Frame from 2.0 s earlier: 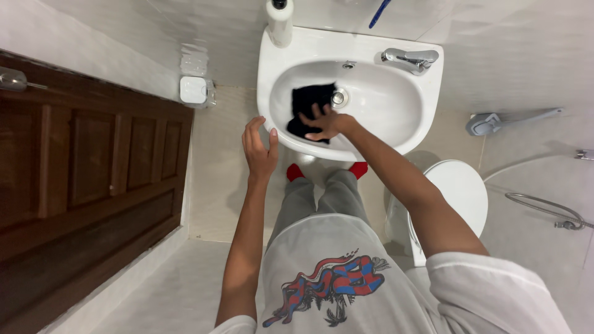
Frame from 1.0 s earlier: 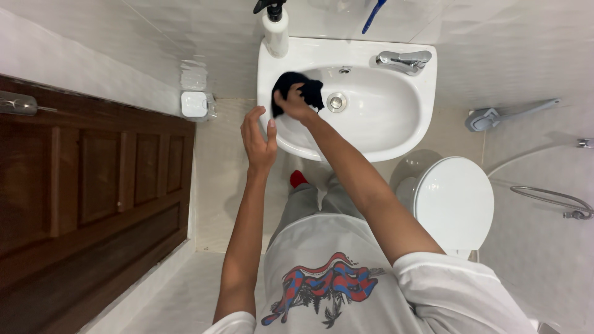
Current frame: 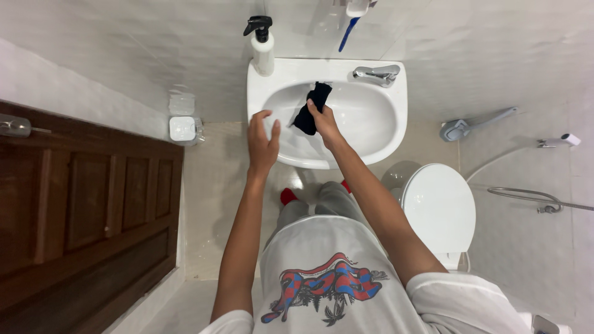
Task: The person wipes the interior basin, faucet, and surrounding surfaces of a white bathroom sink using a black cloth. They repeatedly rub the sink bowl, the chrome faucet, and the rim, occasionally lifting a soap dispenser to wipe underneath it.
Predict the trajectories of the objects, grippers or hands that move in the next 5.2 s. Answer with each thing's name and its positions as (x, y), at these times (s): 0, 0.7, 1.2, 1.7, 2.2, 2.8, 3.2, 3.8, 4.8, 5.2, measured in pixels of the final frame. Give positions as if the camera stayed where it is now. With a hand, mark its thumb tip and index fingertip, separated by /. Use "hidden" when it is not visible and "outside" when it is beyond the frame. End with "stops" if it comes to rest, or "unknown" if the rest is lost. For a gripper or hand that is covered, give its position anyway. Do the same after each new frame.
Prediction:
black cloth: (313, 108) (320, 94) (305, 87) (310, 88) (323, 94) (334, 97) (324, 94) (335, 113) (347, 102) (390, 102)
left hand: (277, 122)/(271, 114) (301, 112)/(297, 111) (272, 112)/(268, 110) (286, 114)/(280, 109) (299, 109)/(294, 105) (303, 114)/(300, 110) (305, 117)/(303, 115) (308, 115)/(306, 115) (348, 93)/(348, 78) (348, 92)/(346, 82)
right hand: (309, 100)/(305, 108) (314, 99)/(317, 90) (296, 107)/(296, 78) (300, 107)/(299, 79) (317, 108)/(307, 84) (319, 107)/(319, 82) (308, 107)/(308, 81) (344, 118)/(346, 102) (344, 111)/(351, 95) (401, 103)/(404, 99)

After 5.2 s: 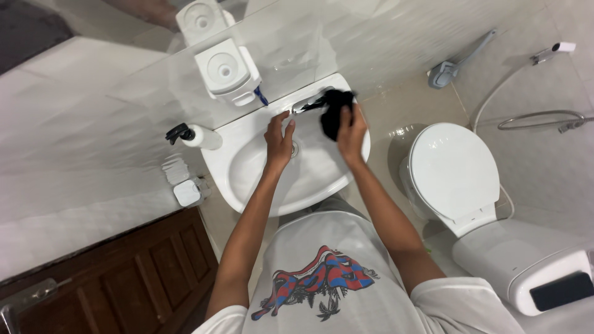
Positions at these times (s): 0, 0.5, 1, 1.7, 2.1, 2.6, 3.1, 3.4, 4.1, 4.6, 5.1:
black cloth: (336, 111) (343, 110) (351, 133) (358, 128) (338, 128) (333, 117) (330, 110) (328, 131) (331, 187) (332, 189) (341, 165)
left hand: (292, 122)/(288, 112) (332, 127)/(324, 111) (343, 127)/(340, 127) (354, 127)/(350, 117) (332, 131)/(329, 126) (326, 135)/(318, 123) (328, 136)/(323, 128) (321, 145)/(319, 137) (324, 187)/(322, 180) (331, 181)/(329, 174) (350, 158)/(347, 159)
right hand: (346, 108)/(348, 102) (344, 117)/(346, 108) (365, 122)/(355, 120) (370, 126)/(374, 117) (349, 130)/(360, 119) (332, 114)/(347, 94) (331, 100)/(340, 83) (325, 130)/(340, 107) (327, 186)/(352, 178) (332, 183)/(353, 176) (341, 160)/(357, 146)

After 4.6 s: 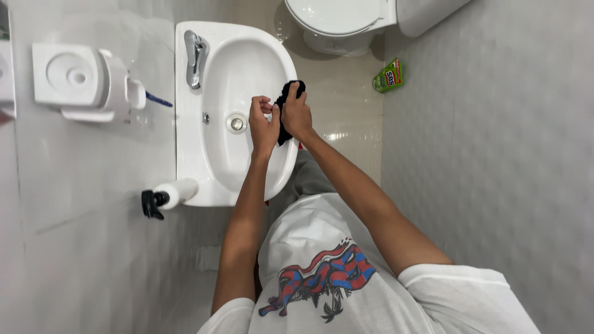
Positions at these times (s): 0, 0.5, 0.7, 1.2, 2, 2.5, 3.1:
black cloth: (289, 109) (277, 81) (283, 60) (278, 16) (301, 53) (292, 79) (292, 66)
left hand: (276, 106)/(269, 102) (268, 73)/(267, 75) (273, 59)/(271, 62) (288, 44)/(286, 48) (286, 83)/(282, 81) (281, 86)/(276, 81) (274, 79)/(269, 74)
right hand: (284, 105)/(297, 82) (273, 76)/(277, 48) (274, 61)/(270, 26) (278, 38)/outside (304, 56)/(311, 13) (287, 82)/(306, 48) (292, 56)/(304, 23)

